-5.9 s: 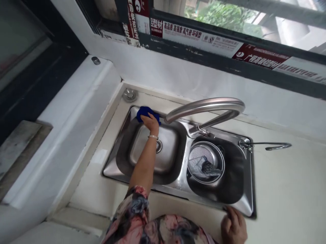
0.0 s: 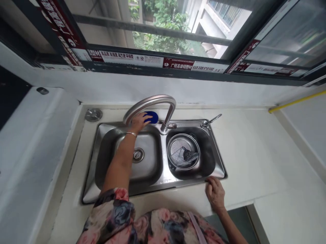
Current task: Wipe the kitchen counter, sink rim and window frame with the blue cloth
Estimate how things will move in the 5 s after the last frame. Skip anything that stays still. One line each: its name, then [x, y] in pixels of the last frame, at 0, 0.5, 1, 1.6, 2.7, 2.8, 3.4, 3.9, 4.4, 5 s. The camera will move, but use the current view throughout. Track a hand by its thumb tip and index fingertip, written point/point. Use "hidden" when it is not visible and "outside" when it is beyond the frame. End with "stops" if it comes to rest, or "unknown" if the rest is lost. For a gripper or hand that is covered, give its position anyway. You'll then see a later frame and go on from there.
blue cloth: [150, 117] [113, 118] [140, 114] [154, 116] [174, 147] [179, 144] [176, 109] [183, 112] [195, 111] [183, 82]
left hand: [150, 121]/[150, 117] [113, 121]/[110, 117] [141, 114]/[138, 111] [161, 114]/[160, 113] [175, 137]/[176, 140] [178, 134]/[181, 137] [181, 113]/[175, 109] [189, 113]/[185, 109] [196, 103]/[192, 101] [188, 88]/[183, 83]
right hand: [211, 183]/[206, 179] [210, 183]/[205, 178] [210, 184]/[205, 179] [210, 185]/[205, 180] [221, 184]/[215, 182] [235, 183]/[229, 179] [244, 178]/[240, 177] stops

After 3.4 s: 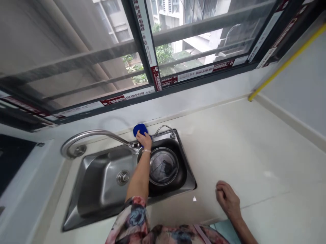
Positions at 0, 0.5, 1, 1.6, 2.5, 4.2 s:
blue cloth: [140, 130] [154, 129] [158, 127] [137, 108] [165, 123] [199, 94]
left hand: [145, 133]/[140, 130] [158, 129]/[155, 127] [155, 121]/[154, 119] [142, 111]/[138, 108] [165, 130]/[170, 127] [145, 127]/[146, 128]
right hand: [220, 190]/[217, 189] [221, 191]/[218, 191] [219, 188]/[217, 189] [219, 188]/[217, 189] [220, 190]/[218, 191] [199, 92]/[200, 91]

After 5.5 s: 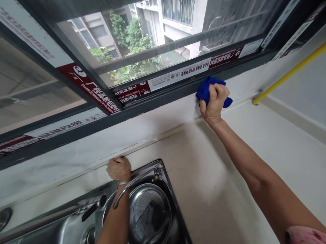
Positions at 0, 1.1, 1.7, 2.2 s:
blue cloth: [211, 91] [179, 101] [243, 70] [190, 97]
right hand: [196, 98]/[200, 87] [171, 107]/[166, 103] [246, 64]/[251, 60] [181, 100]/[181, 88]

